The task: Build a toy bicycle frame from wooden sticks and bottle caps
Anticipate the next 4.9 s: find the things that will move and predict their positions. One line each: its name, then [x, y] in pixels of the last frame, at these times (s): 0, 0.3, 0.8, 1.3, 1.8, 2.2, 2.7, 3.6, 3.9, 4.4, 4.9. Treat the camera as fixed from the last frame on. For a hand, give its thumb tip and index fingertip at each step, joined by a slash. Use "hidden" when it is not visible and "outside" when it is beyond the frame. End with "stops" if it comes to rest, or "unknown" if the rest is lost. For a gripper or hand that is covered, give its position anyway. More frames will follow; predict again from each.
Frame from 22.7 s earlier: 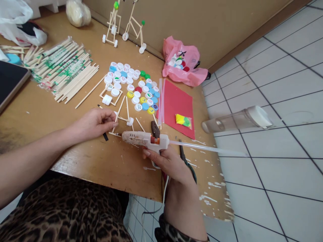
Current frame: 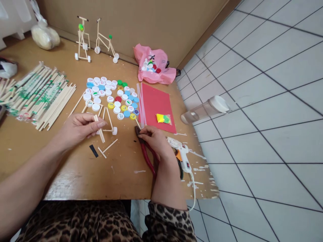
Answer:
pair of short wooden sticks: [99, 129] [99, 129] [99, 131] [100, 133] [100, 134] [101, 135] stops
left hand: [109, 126]/[104, 128] [111, 126]/[104, 130] [110, 129]/[107, 132] [110, 131]/[106, 135] [109, 131]/[104, 138] [110, 132]/[104, 138] [110, 132]/[105, 138] [111, 134]/[102, 139] stops
right hand: [139, 135]/[140, 136] [140, 133]/[141, 135] [165, 119]/[166, 125] [125, 150]/[121, 148] [132, 153]/[125, 144] [135, 160]/[128, 148] [138, 158]/[132, 145] [111, 166]/[112, 167] [114, 166]/[113, 169] [128, 147]/[125, 146] [117, 164]/[114, 169]

